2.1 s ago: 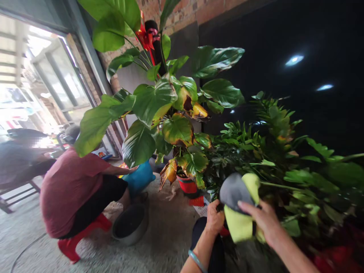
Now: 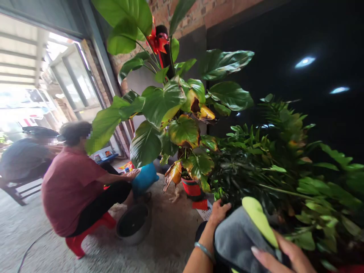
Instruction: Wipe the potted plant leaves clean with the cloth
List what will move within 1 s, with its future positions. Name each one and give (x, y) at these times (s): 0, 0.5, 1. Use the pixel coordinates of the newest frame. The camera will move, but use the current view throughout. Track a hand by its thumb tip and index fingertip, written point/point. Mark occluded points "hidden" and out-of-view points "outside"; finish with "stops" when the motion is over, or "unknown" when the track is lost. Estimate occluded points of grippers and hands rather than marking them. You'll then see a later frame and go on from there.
gray and yellow-green cloth: (245, 235) (248, 232) (252, 232)
right hand: (253, 244)/(253, 235) (257, 230)/(255, 220) (266, 228)/(266, 223)

